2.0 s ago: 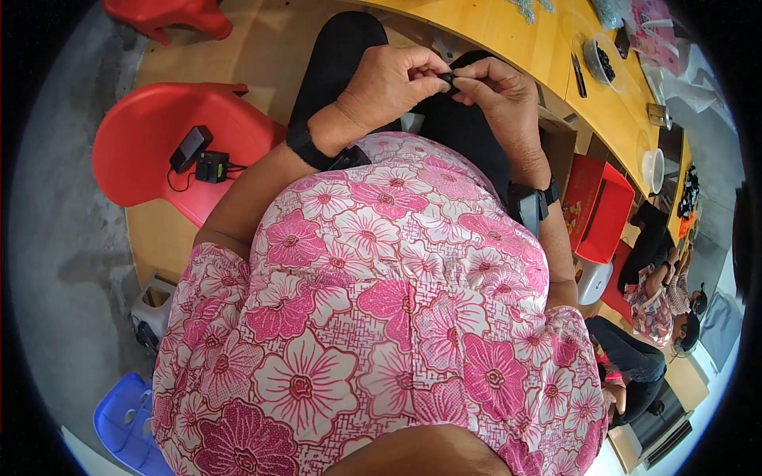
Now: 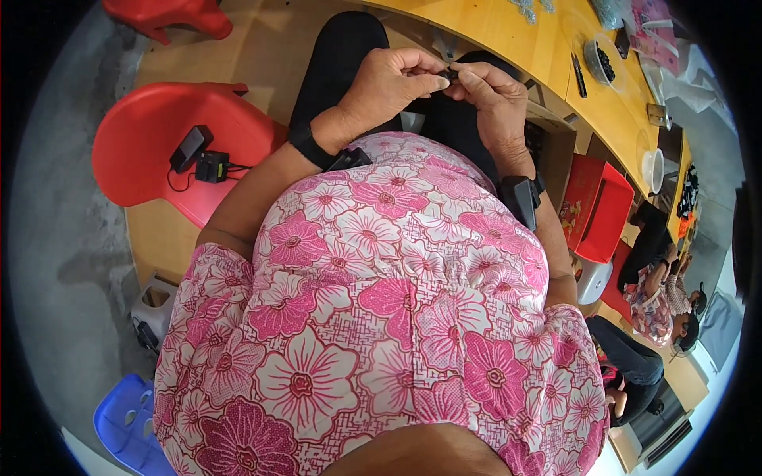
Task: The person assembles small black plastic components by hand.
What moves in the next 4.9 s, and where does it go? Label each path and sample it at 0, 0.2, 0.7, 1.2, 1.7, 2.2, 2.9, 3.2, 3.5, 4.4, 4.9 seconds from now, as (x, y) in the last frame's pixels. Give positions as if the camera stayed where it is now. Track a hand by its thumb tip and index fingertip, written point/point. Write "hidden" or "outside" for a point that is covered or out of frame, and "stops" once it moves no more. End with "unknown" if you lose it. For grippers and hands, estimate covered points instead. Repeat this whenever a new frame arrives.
right hand: (462, 74)/(455, 67) (460, 72)/(453, 67) (460, 72)/(455, 67) (457, 70)/(454, 66) (454, 75)/(452, 67) (454, 76)/(453, 66) (455, 85)/(453, 75) (453, 84)/(451, 77) (453, 90)/(449, 82) (456, 79)/(453, 73) (455, 77)/(456, 74)

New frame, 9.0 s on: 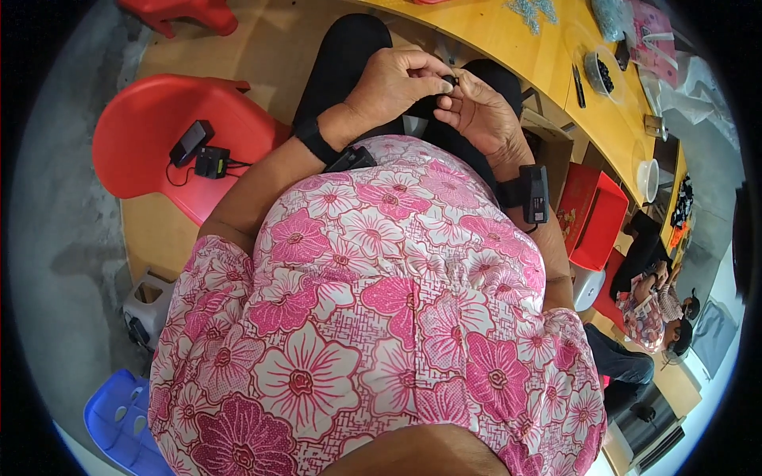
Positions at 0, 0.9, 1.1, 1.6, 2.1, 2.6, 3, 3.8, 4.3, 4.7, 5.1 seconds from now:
left hand: (443, 85)/(445, 75) (445, 93)/(446, 80) (444, 90)/(447, 79) (442, 90)/(448, 78) (442, 93)/(448, 82) (441, 87)/(446, 77) (443, 85)/(446, 76) (442, 84)/(452, 67) (447, 87)/(455, 69) (441, 84)/(447, 57) (439, 86)/(445, 60)
right hand: (466, 77)/(453, 77) (463, 81)/(447, 71) (463, 79)/(448, 65) (456, 83)/(442, 64) (452, 81)/(437, 67) (452, 78)/(437, 65) (454, 75)/(436, 68) (464, 75)/(442, 69) (466, 77)/(443, 69) (462, 77)/(455, 77) (457, 82)/(451, 78)

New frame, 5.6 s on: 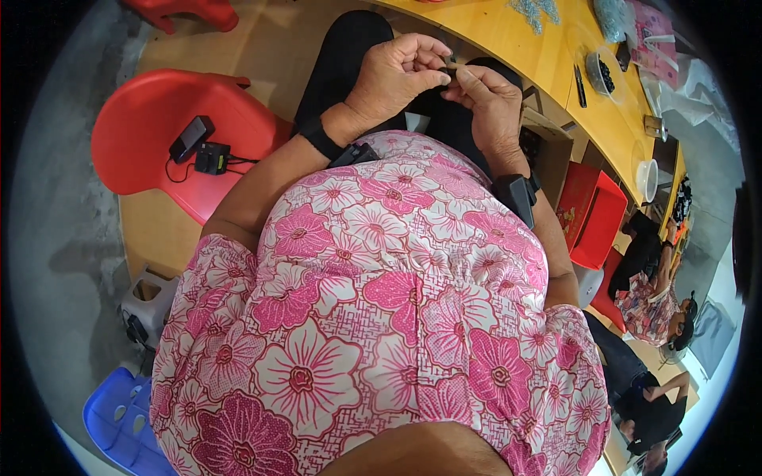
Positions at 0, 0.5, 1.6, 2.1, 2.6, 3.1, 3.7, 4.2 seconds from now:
small black plastic component: (449, 74) (452, 72) (466, 74) (463, 74) (459, 78) (456, 73) stops
left hand: (443, 76)/(445, 56) (445, 72)/(452, 57) (464, 102)/(471, 59) (471, 98)/(471, 62) (468, 97)/(471, 70) (445, 77)/(449, 65) (449, 79)/(454, 64) (460, 80)/(467, 64)
right hand: (462, 72)/(453, 73) (471, 70)/(445, 78) (464, 85)/(466, 64) (459, 85)/(463, 64) (460, 83)/(453, 73) (478, 71)/(457, 84) (471, 69)/(454, 85) (460, 75)/(444, 72)

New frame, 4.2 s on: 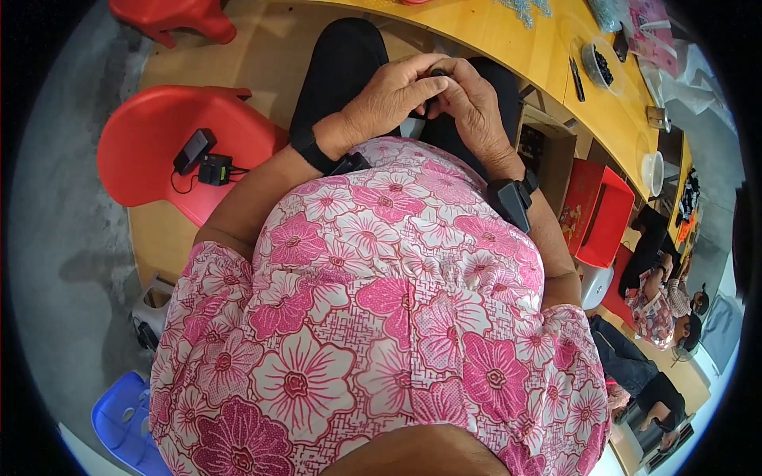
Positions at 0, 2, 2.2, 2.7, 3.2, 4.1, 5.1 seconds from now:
left hand: (446, 82)/(454, 66) (430, 78)/(434, 69) (430, 77)/(435, 66) (434, 78)/(435, 71) (431, 74)/(434, 67) (432, 74)/(434, 63) (438, 77)/(448, 68)
right hand: (446, 77)/(431, 75) (455, 67)/(439, 88) (452, 67)/(438, 74) (452, 67)/(442, 65) (450, 67)/(443, 72) (455, 64)/(437, 79) (438, 78)/(430, 72)

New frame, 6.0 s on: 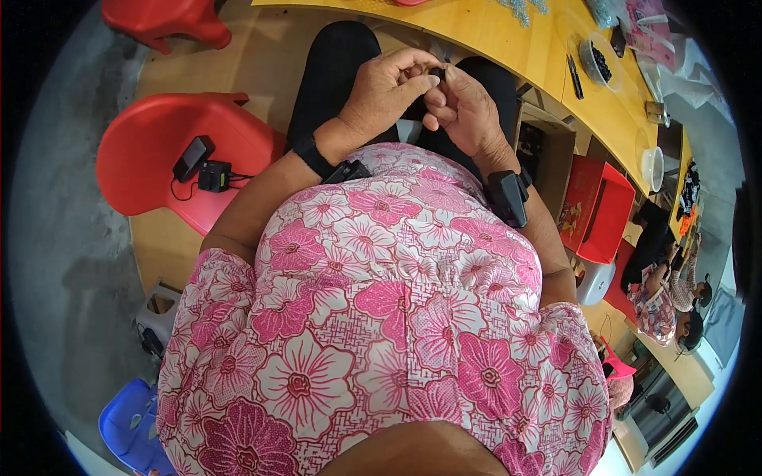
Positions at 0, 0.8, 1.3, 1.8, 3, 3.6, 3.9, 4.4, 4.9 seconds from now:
left hand: (432, 80)/(437, 63) (431, 81)/(433, 69) (437, 88)/(442, 70) (433, 78)/(440, 68) (403, 89)/(414, 82) (409, 82)/(424, 81) stops
right hand: (454, 68)/(428, 78) (451, 68)/(432, 84) (431, 86)/(424, 79) (435, 78)/(424, 81) outside outside outside outside outside

